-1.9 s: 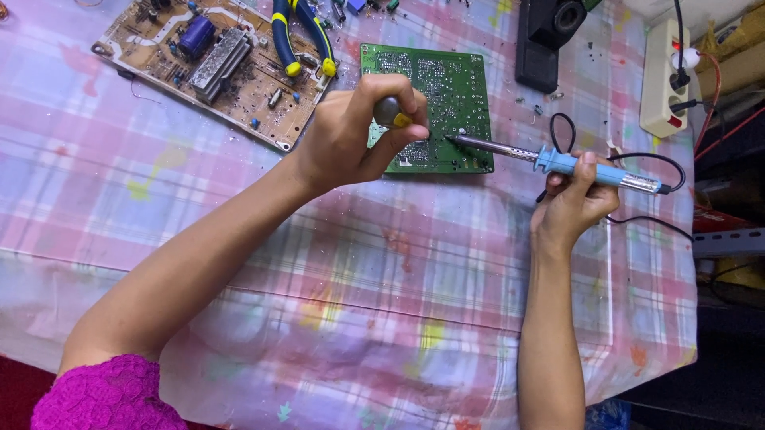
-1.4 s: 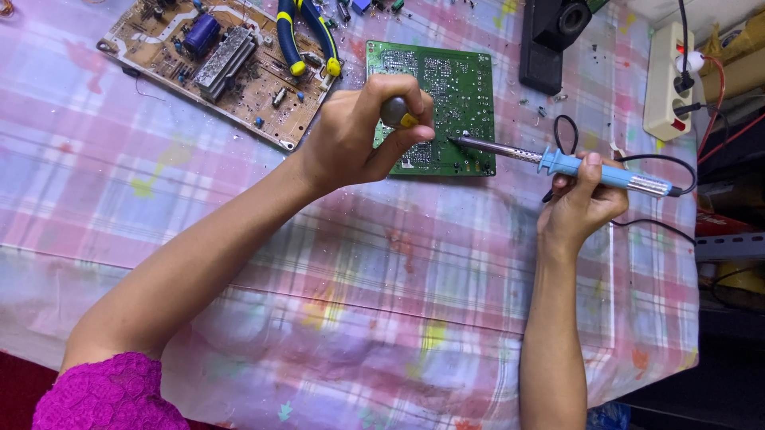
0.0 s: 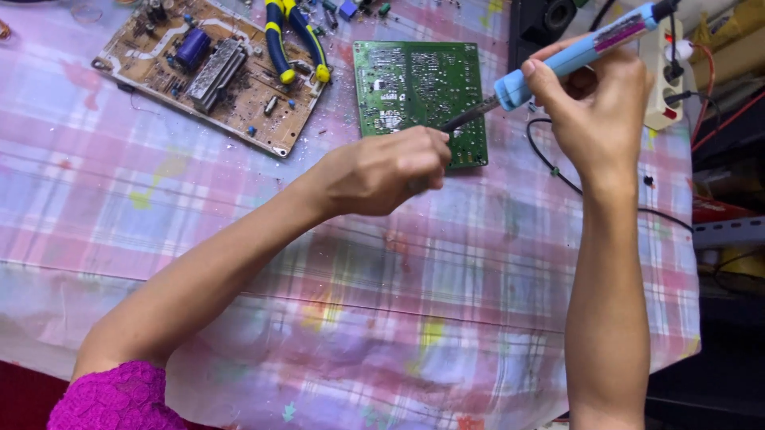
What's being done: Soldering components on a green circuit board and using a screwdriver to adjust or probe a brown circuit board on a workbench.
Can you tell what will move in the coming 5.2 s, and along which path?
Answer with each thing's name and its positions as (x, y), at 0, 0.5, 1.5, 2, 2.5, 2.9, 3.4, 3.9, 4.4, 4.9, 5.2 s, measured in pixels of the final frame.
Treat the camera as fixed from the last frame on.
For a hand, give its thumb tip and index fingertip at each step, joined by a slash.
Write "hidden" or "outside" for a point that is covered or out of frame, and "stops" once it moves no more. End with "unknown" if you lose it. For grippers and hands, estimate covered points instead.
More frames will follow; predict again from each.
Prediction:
blue soldering iron: (538, 78) (569, 108) (627, 163) (623, 163) (623, 163) (622, 162) (618, 160) (612, 159) (612, 160) (596, 159) (641, 175)
yellow and black screwdriver: (412, 179) (361, 129) (348, 54) (352, 47) (355, 47) (350, 54) (351, 119) (347, 129) (353, 140) (348, 129) (365, 90)
small green and brown circuit board: (420, 104) (430, 111) (469, 69) (472, 64) (473, 62) (470, 66) (443, 96) (439, 102) (435, 106) (438, 103) (463, 85)
left hand: (438, 177)/(431, 173) (400, 162)/(419, 172) (402, 54)/(414, 55) (408, 34)/(425, 39) (410, 35)/(426, 41) (410, 43)/(421, 49) (397, 119)/(396, 133) (408, 145)/(411, 150) (413, 166)/(415, 166) (412, 143)/(412, 147) (422, 66)/(425, 79)
right hand: (526, 60)/(528, 65) (572, 89)/(569, 96) (659, 169)/(643, 166) (656, 168)/(640, 163) (654, 168)/(638, 162) (653, 166)/(637, 161) (650, 166)/(638, 161) (642, 162)/(632, 159) (644, 162)/(634, 158) (629, 162)/(615, 159) (671, 182)/(655, 181)

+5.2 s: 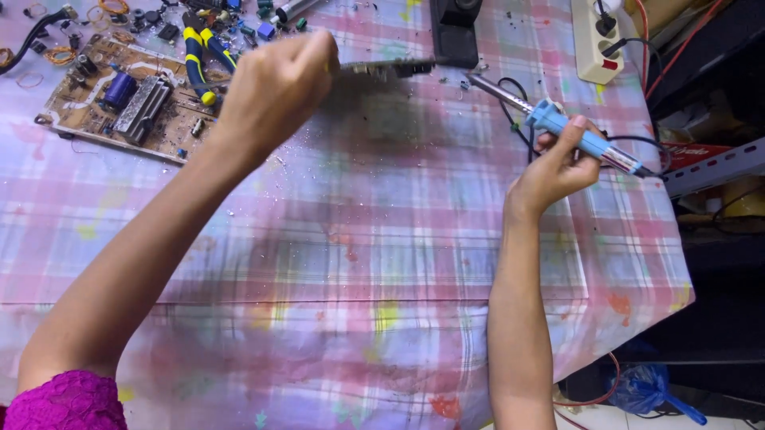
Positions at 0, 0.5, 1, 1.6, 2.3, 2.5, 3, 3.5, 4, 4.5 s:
blue soldering iron: (556, 122) (542, 118) (542, 118) (533, 117) (468, 93) (473, 98) (477, 105) stops
yellow and black screwdriver: (257, 90) (275, 39) (275, 47) (286, 143) (260, 81) (257, 81) (258, 81) (257, 81) (257, 82) (239, 72)
small green and brown circuit board: (365, 70) (369, 45) (369, 51) (346, 104) stops
left hand: (308, 59)/(311, 69) (320, 32)/(312, 1) (322, 46)/(318, 20) (333, 153)/(319, 143) (277, 63)/(244, 51) (276, 63)/(243, 52) (274, 61)/(238, 51) (273, 62)/(239, 52) (271, 64)/(237, 51) (244, 59)/(216, 48)
right hand: (583, 121)/(572, 125) (574, 117)/(562, 116) (574, 115)/(561, 115) (562, 112)/(551, 113) (483, 73)/(484, 86) (491, 77)/(487, 90) (498, 88)/(494, 96) (498, 87)/(495, 97) (495, 90)/(490, 97) (490, 85)/(485, 96)

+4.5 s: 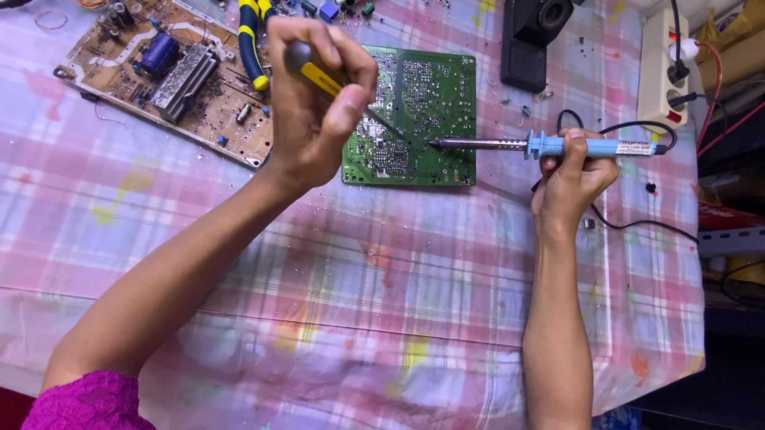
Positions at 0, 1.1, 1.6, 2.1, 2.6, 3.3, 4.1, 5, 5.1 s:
yellow and black screwdriver: (349, 96) (360, 118) (360, 118) (361, 118) (365, 121) (322, 136) stops
left hand: (359, 82)/(329, 64) (384, 112)/(351, 91) (383, 111)/(350, 89) (384, 111)/(351, 91) (385, 114)/(351, 96) (365, 172)/(408, 156) (355, 174)/(399, 159) stops
right hand: (574, 129)/(563, 138) (583, 133)/(573, 145) (585, 134)/(577, 145) (580, 133)/(568, 145) (578, 131)/(567, 142) (583, 131)/(569, 138) stops

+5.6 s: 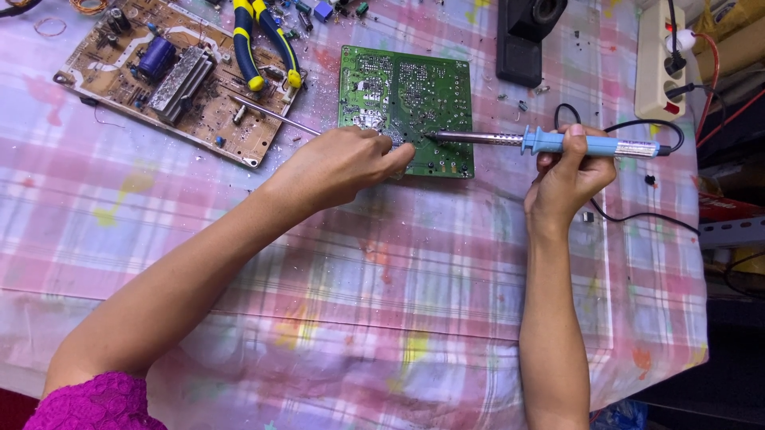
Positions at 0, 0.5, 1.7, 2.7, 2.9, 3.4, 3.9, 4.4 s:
blue soldering iron: (545, 141) (544, 142) (612, 140) (605, 33) (569, 39) (560, 53) stops
yellow and black screwdriver: (319, 135) (327, 132) (309, 108) (329, 142) (329, 135) (429, 207) (572, 188) (574, 194)
small green and brown circuit board: (405, 112) (405, 112) (421, 98) (418, 112) (415, 119) (420, 130) (424, 135) (446, 125)
left hand: (349, 172)/(394, 155) (366, 142)/(339, 133) (377, 103)/(373, 120) (371, 162)/(405, 165) (399, 178)/(413, 165) (447, 286)/(447, 289) (382, 196)/(380, 156) (408, 145)/(424, 146)
right hand: (578, 122)/(566, 131) (577, 126)/(562, 136) (658, 141)/(641, 145) (618, 23)/(616, 23) (563, 46)/(583, 38) (450, 203)/(418, 204) (568, 197)/(544, 190) (569, 200)/(548, 194)

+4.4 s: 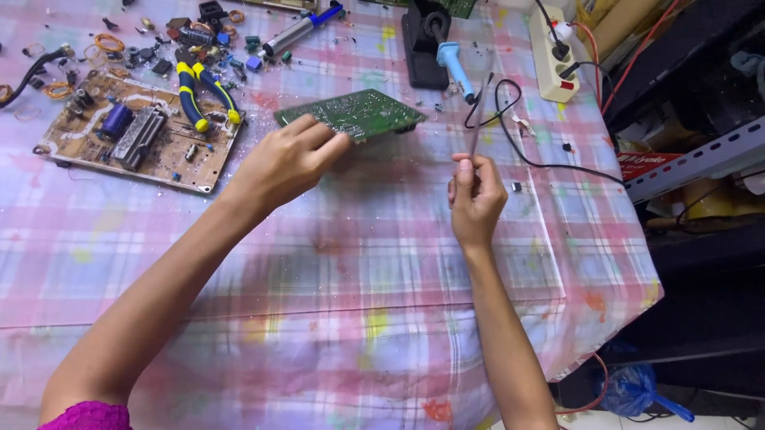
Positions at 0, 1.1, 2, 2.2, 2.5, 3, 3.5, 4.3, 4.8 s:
yellow and black screwdriver: (472, 155) (396, 160) (360, 151) (369, 156) (370, 154) (366, 154) (337, 157) (329, 144) (316, 100)
small green and brown circuit board: (350, 118) (340, 136) (321, 125) (322, 127) (322, 128) (321, 129) (308, 124) (296, 119) (296, 120)
left hand: (326, 141)/(340, 140) (303, 168)/(287, 150) (311, 198)/(306, 193) (307, 195)/(306, 193) (304, 192)/(307, 193) (305, 192)/(309, 195) (309, 190)/(315, 194) stops
right hand: (468, 160)/(455, 161) (407, 181)/(401, 162) (374, 171)/(367, 156) (384, 176)/(379, 162) (390, 174)/(379, 157) (392, 172)/(375, 160) (363, 198)/(346, 163) (351, 175)/(338, 154) (334, 103)/(344, 122)

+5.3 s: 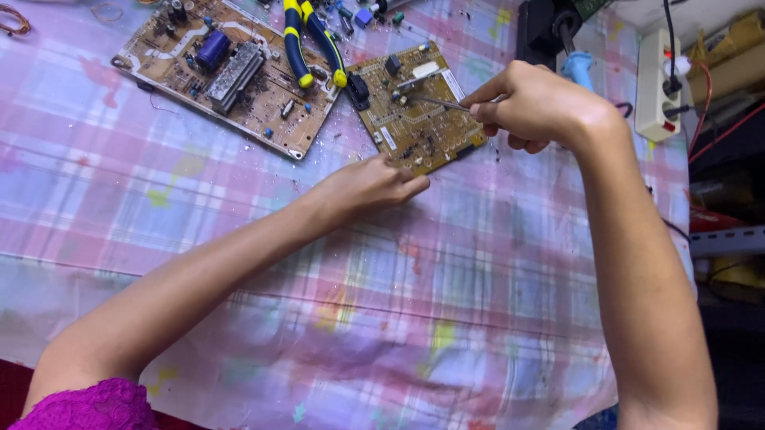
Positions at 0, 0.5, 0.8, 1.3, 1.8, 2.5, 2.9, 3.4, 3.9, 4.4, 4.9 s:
yellow and black screwdriver: (469, 109) (457, 136) (462, 139) (455, 136) (444, 135) (443, 132) (446, 135) (449, 141) (443, 141) stops
left hand: (392, 174)/(414, 184) (393, 178)/(418, 179) (397, 179)/(420, 181) (401, 181)/(418, 185) (404, 183)/(418, 185) (402, 185)/(420, 185) (404, 186)/(418, 187) (405, 184)/(417, 186) stops
right hand: (477, 112)/(463, 117) (468, 155)/(457, 141) (489, 164)/(466, 145) (487, 166)/(458, 147) (454, 151)/(444, 155) (453, 150)/(444, 154) (464, 161)/(444, 146) (458, 167)/(447, 147) stops

